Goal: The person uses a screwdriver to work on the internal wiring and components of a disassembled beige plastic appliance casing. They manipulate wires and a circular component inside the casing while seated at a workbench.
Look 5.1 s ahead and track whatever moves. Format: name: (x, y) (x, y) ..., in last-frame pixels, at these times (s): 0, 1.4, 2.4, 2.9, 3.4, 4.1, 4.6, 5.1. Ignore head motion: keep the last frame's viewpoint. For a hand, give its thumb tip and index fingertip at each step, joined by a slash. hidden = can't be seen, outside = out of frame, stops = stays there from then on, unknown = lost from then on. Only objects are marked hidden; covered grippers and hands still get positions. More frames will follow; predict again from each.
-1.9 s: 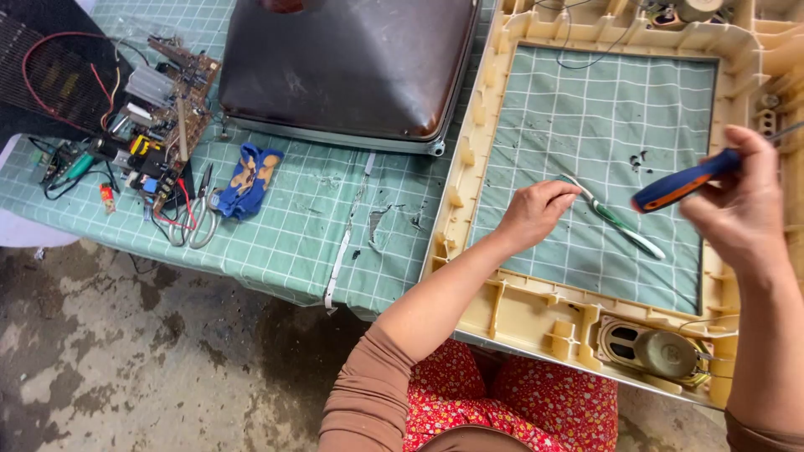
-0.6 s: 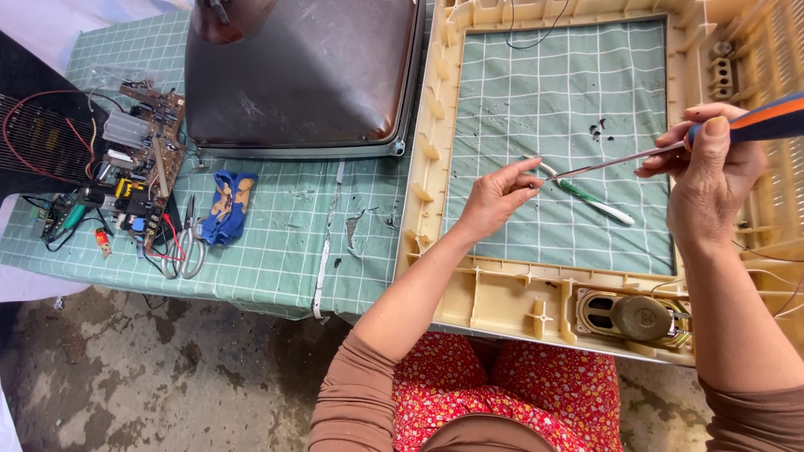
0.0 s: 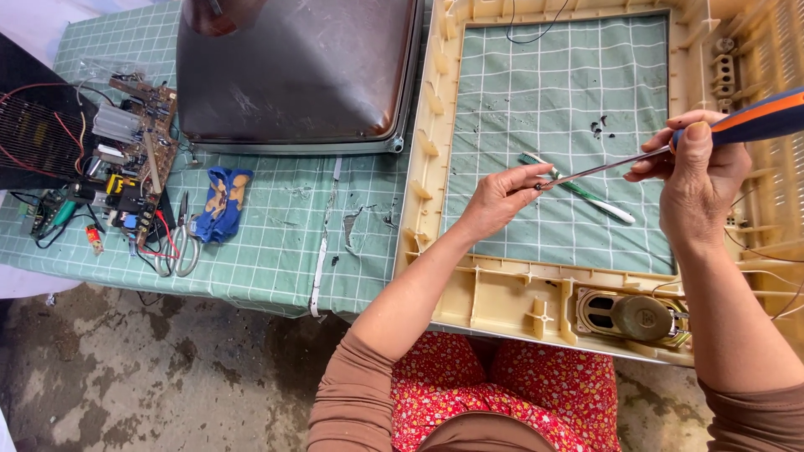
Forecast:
blue and orange screwdriver: (681, 143) (699, 137) (707, 308) (753, 320) (754, 326) (761, 309) (766, 313) (771, 320)
small dark screw: (539, 186) (535, 188) (570, 213) (587, 225) (585, 231) (582, 238) (591, 246) (593, 253)
left hand: (534, 197)/(550, 166) (534, 201)/(545, 155) (536, 229)/(542, 209) (550, 241)/(562, 229) (580, 216)/(575, 220) (575, 247)/(582, 240) (577, 244)/(589, 247) (581, 253)/(595, 253)
right hand: (697, 124)/(678, 120) (691, 116)/(691, 123) (721, 309)/(738, 292) (784, 341)/(792, 317) (767, 339)/(790, 318) (796, 316)/(797, 298) outside outside

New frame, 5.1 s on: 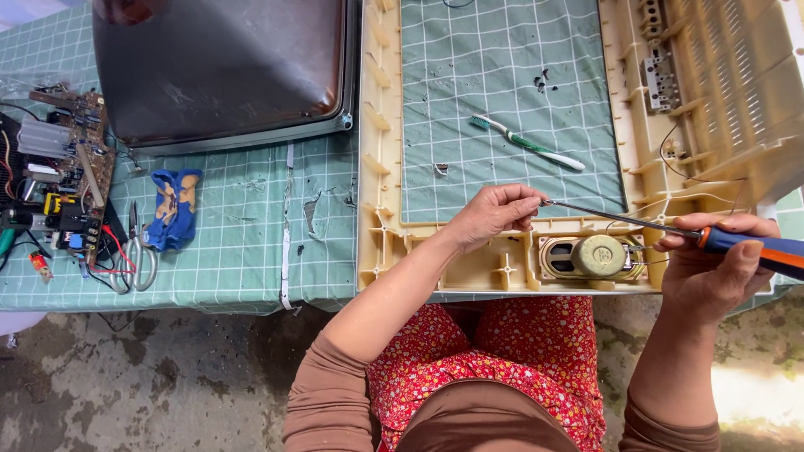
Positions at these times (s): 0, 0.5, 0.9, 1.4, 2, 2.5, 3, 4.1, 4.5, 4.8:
blue and orange screwdriver: (703, 237) (704, 241) (703, 243) (707, 234) (708, 248) (688, 252) (668, 249) (620, 199) (615, 222) (612, 220)
small dark screw: (545, 202) (541, 204) (541, 204) (543, 204) (550, 227) (547, 238) (550, 239) hidden hidden hidden
left hand: (533, 204)/(546, 202) (531, 200)/(544, 199) (531, 202)/(544, 198) (532, 210)/(543, 198) (538, 230)/(552, 222) (539, 239)/(547, 235) (546, 243)/(554, 238) (542, 237)/(543, 240) (540, 245)/(553, 239) (573, 241)/(583, 224)
right hand: (752, 246)/(736, 227) (758, 256)/(738, 232) (745, 252)/(737, 232) (747, 240)/(738, 226) (757, 259)/(735, 241) (733, 264)/(716, 238) (673, 253)/(656, 234) (576, 203)/(594, 206) (583, 235)/(592, 212) (577, 230)/(591, 210)

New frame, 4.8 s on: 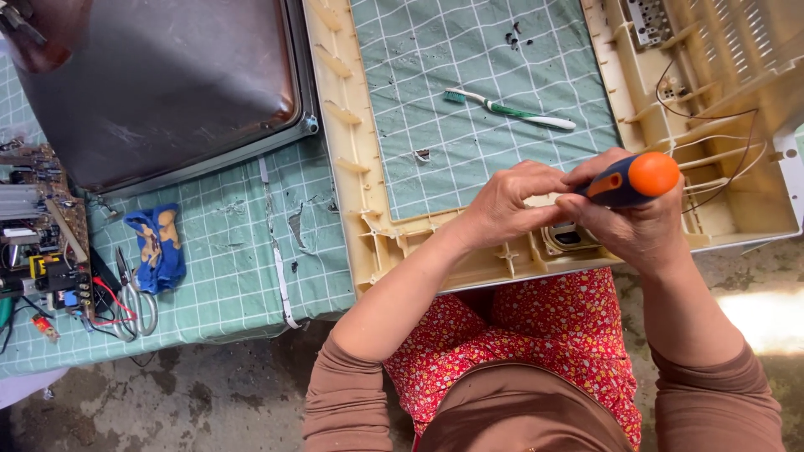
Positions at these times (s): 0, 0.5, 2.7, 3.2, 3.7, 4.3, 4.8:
blue and orange screwdriver: (601, 188) (597, 202) hidden (615, 203) (609, 201) stops
left hand: (564, 214)/(572, 194) (576, 215)/(582, 210) (577, 209)/(583, 198) (575, 213)/(577, 206) stops
right hand: (565, 204)/(576, 181) (649, 212)/(626, 194) unknown

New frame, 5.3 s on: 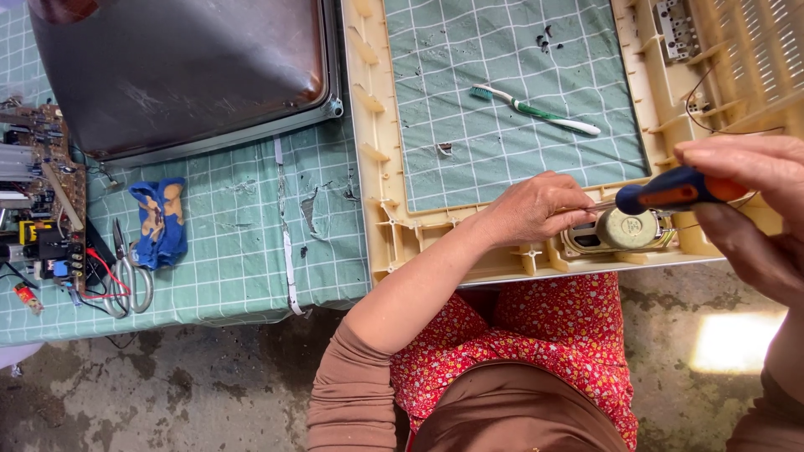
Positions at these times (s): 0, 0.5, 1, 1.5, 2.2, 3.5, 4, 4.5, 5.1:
blue and orange screwdriver: (638, 200) (647, 200) (641, 201) (647, 209) (646, 205) (654, 202) (652, 195) (646, 194) (639, 206)
left hand: (586, 216)/(591, 212) (564, 184)/(564, 165) (540, 198)/(531, 205) stops
right hand: (698, 205)/(699, 152) (678, 200)/(690, 158) (683, 216)/(712, 150) (711, 226)/(695, 203) (689, 212)/(697, 185) (726, 190)/(724, 151) (692, 179)/(730, 143) (688, 185)/(717, 135) (691, 202)/(681, 169)

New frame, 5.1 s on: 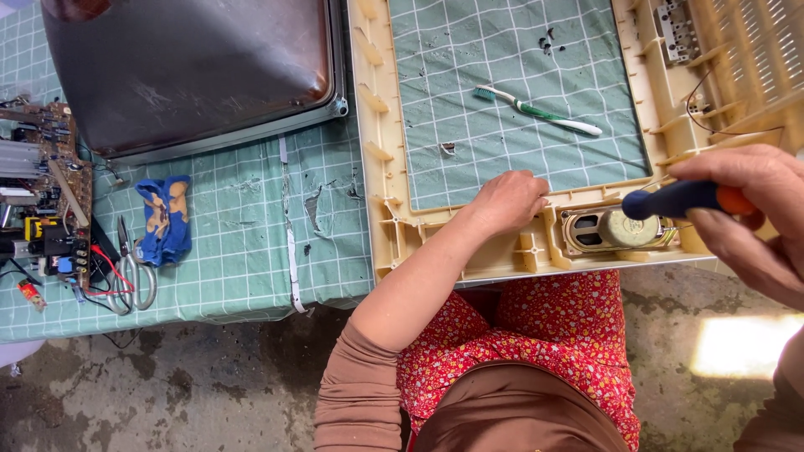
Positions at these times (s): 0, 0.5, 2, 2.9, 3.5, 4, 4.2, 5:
blue and orange screwdriver: (643, 205) (646, 203) (643, 213) (648, 193) (632, 210) (640, 205) (640, 214) (630, 216)
right hand: (695, 200)/(684, 167) (719, 208)/(697, 162) (710, 244)/(689, 209) (678, 193)/(708, 137) (673, 237)/(661, 182) (658, 215)/(687, 174) (660, 246)/(685, 228) (652, 203)/(696, 205)

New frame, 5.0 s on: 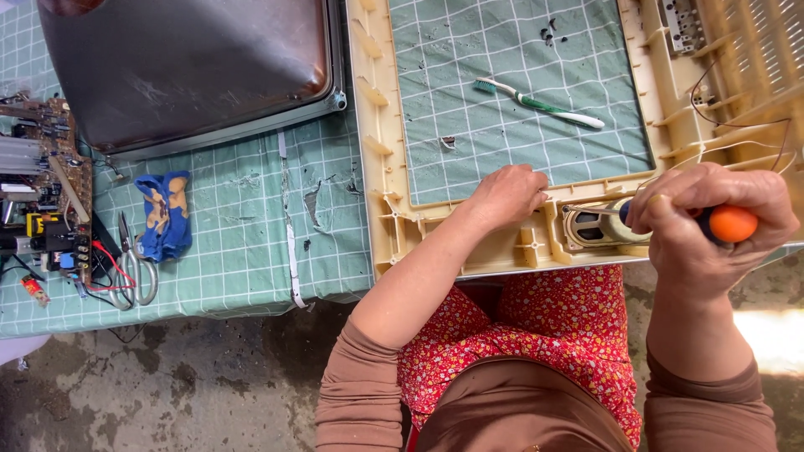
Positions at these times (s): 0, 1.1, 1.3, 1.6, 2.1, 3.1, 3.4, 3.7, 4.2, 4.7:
left hand: (541, 196)/(534, 198) (542, 193)/(536, 192) (541, 192)/(534, 192) (541, 192)/(534, 191) (540, 187)/(538, 181) (540, 170)/(543, 166) (537, 167)/(537, 167) (539, 164)/(538, 162) (538, 158)/(538, 156) (537, 156)/(537, 154)
right hand: (659, 199)/(704, 202) (641, 213)/(671, 197) (675, 176)/(716, 174) (672, 179)/(713, 180) (651, 188)/(693, 186) (677, 174)/(707, 185) (689, 190)/(686, 206) (684, 176)/(685, 196) (686, 173)/(702, 170) (664, 165)/(701, 163)

